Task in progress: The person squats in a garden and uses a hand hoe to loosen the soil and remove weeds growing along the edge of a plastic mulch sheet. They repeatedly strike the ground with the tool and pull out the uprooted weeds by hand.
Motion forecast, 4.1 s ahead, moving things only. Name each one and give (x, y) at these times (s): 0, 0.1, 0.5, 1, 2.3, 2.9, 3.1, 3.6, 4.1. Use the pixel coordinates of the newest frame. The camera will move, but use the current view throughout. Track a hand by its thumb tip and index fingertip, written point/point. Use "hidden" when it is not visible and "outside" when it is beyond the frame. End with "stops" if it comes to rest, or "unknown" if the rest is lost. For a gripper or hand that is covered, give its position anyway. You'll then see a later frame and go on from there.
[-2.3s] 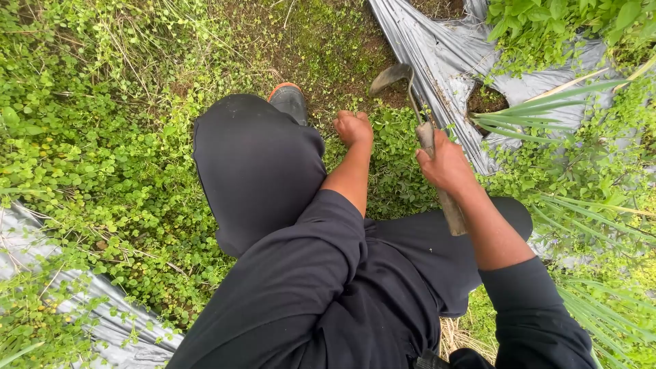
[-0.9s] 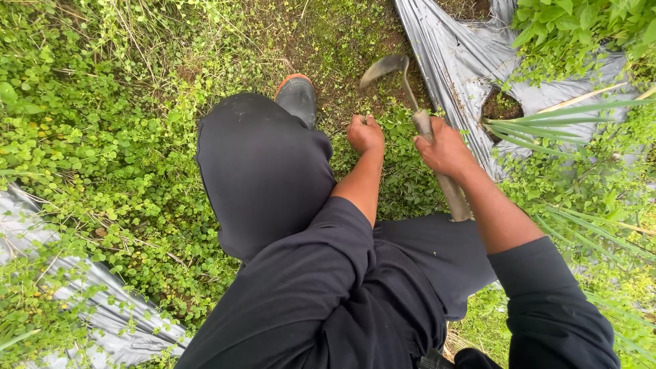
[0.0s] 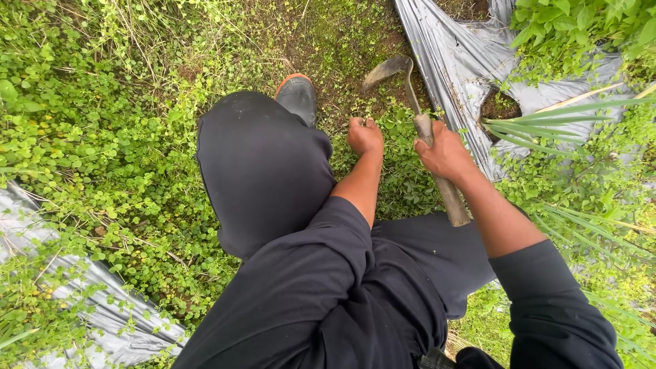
hand hoe with wooden handle: (422, 123) (421, 129) (427, 131) (419, 139) (427, 141) (422, 149) (430, 140) (429, 132) (422, 137)
left hand: (374, 122)/(368, 124) (374, 122)/(368, 124) (373, 122)/(370, 127) (371, 124)/(370, 127) (373, 121)/(364, 122) (368, 124)/(366, 123) (368, 126)/(366, 123) (369, 131)/(364, 130) (368, 136)/(351, 129)
right hand: (420, 144)/(428, 135) (419, 152)/(427, 144) (422, 149)/(431, 142) (419, 157)/(426, 149) (423, 159)/(434, 146) (418, 171)/(429, 158) (425, 157)/(433, 148) (425, 149)/(434, 140) (418, 159)/(430, 145)

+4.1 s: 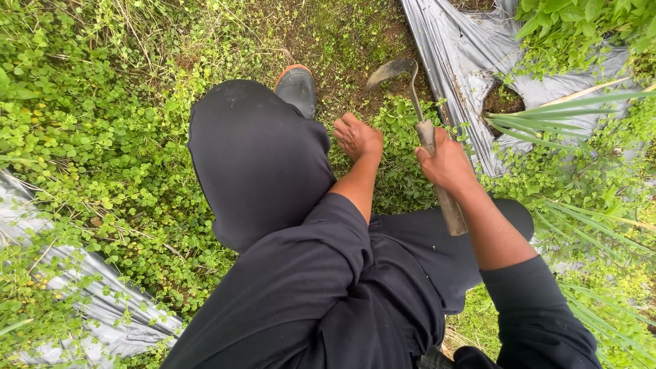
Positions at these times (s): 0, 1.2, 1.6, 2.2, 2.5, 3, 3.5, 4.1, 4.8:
hand hoe with wooden handle: (424, 129) (404, 128) (408, 128) (410, 134) (410, 122) (400, 123) (396, 134) (393, 131) (390, 126)
left hand: (370, 128)/(352, 122) (358, 119)/(357, 122) (362, 123)/(359, 126) (363, 133)/(359, 139) (354, 114)/(332, 100) (343, 108)/(343, 108) (356, 121)/(342, 123) (355, 122)/(349, 127) (348, 128)/(324, 120)
right hand: (420, 151)/(433, 137) (401, 148)/(408, 139) (405, 149)/(411, 139) (409, 156)/(415, 143) (409, 146)/(416, 134) (401, 146)/(407, 133) (401, 153)/(405, 141) (395, 151)/(401, 137) (396, 148)/(401, 132)

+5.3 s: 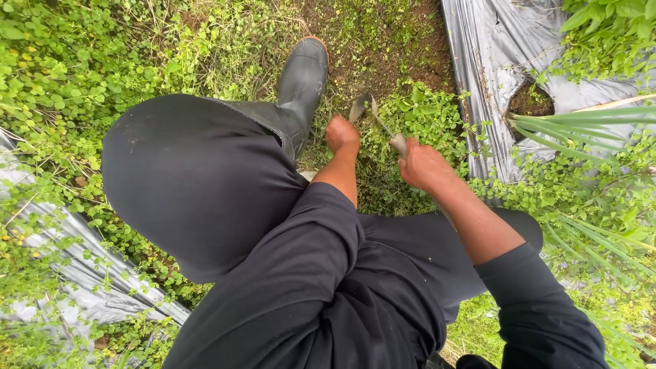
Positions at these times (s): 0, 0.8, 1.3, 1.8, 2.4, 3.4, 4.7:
hand hoe with wooden handle: (398, 142) (404, 155) (416, 155) (426, 162) (442, 160) (401, 143) (417, 140)
left hand: (348, 130)/(347, 131) (342, 157)/(343, 158) (356, 152)/(353, 132) (339, 145)/(334, 142) (362, 129)/(349, 121) (369, 136)/(372, 133) (358, 147)/(359, 140)
right hand: (405, 165)/(409, 151) (409, 181)/(412, 167) (418, 179)/(424, 164) (427, 188)/(435, 168) (439, 187)/(450, 165) (408, 164)/(418, 150) (426, 165)/(433, 144)

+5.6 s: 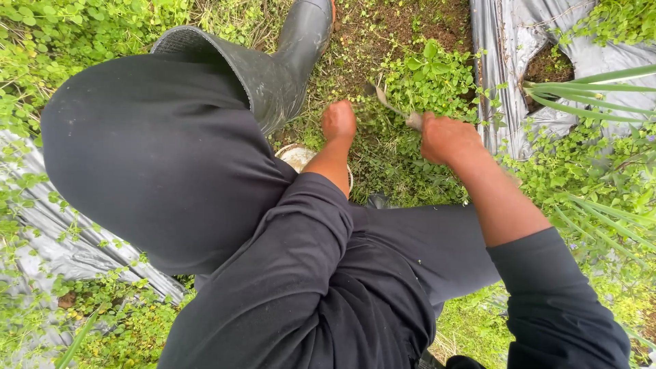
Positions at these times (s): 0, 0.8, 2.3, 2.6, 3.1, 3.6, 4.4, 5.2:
hand hoe with wooden handle: (414, 121) (421, 113) (408, 126) (405, 131) (417, 135) (461, 96) (478, 59) (509, 84)
left hand: (350, 110)/(346, 114) (358, 131)/(350, 118) (347, 135)/(344, 138) (345, 130)/(342, 133) (337, 140)/(338, 131) (373, 67)/(361, 66) (386, 56)/(387, 50) (435, 64)/(433, 49)
right hand: (432, 142)/(431, 129) (433, 138)/(436, 122) (413, 148)/(418, 135) (414, 152)/(418, 141) (428, 161)/(429, 147) (455, 125)/(471, 107) (468, 85)/(480, 75) (490, 107)/(510, 95)

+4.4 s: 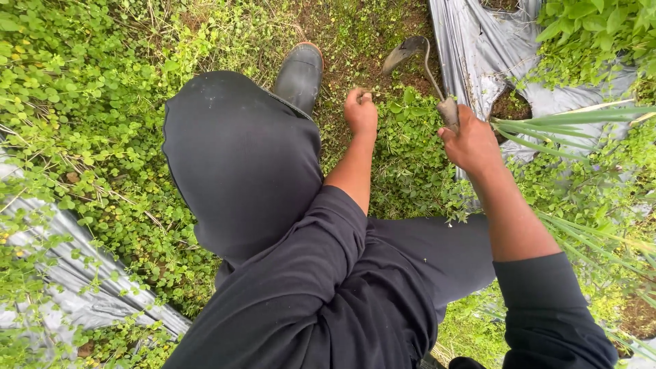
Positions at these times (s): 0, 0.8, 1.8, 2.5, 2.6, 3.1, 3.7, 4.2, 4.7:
hand hoe with wooden handle: (448, 109) (476, 127) (484, 137) (477, 144) (475, 142) (466, 145) (474, 149) (484, 149) (481, 144)
clump of leafy green weeds: hidden (417, 104) (420, 105) (417, 104) (418, 105) (413, 106) (385, 104) (406, 109) hidden
left hand: (368, 97)/(369, 92) (413, 104)/(410, 91) (415, 104)/(412, 95) (410, 104)/(408, 95) (409, 103)/(409, 95) (403, 106)/(403, 96) (377, 100)/(369, 91) (399, 105)/(401, 98) (409, 104)/(405, 98)
right hand: (442, 131)/(451, 121) (462, 147)/(478, 135) (475, 158)/(493, 142) (470, 163)/(481, 150) (469, 159)/(480, 147) (461, 167)/(469, 152) (467, 170)/(477, 154) (474, 170)/(484, 157) (471, 165)/(487, 149)

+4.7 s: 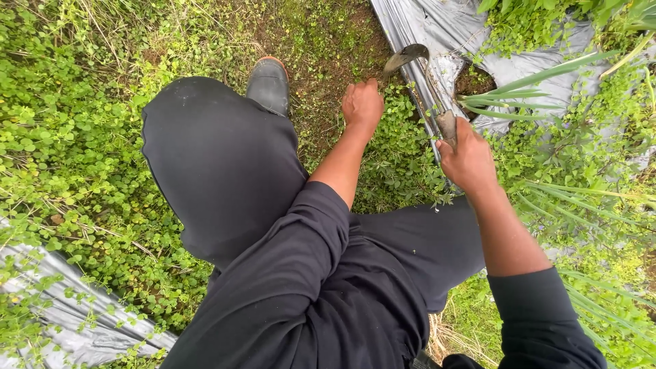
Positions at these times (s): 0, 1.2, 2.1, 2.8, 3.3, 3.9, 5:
hand hoe with wooden handle: (446, 122) (456, 124) (450, 127) (459, 132) (449, 133) (437, 127) (422, 118)
left hand: (379, 98)/(374, 93) (376, 97)/(380, 87) (382, 107)/(377, 117) (378, 97)/(391, 97) (363, 111)/(374, 103) (371, 96)/(361, 106) (367, 103)/(364, 107)
right hand: (440, 144)/(453, 126) (448, 146)/(461, 128) (441, 150)/(456, 131) (451, 153)/(468, 134) (441, 153)/(458, 136) (429, 149)/(446, 130) (415, 139)/(430, 122)

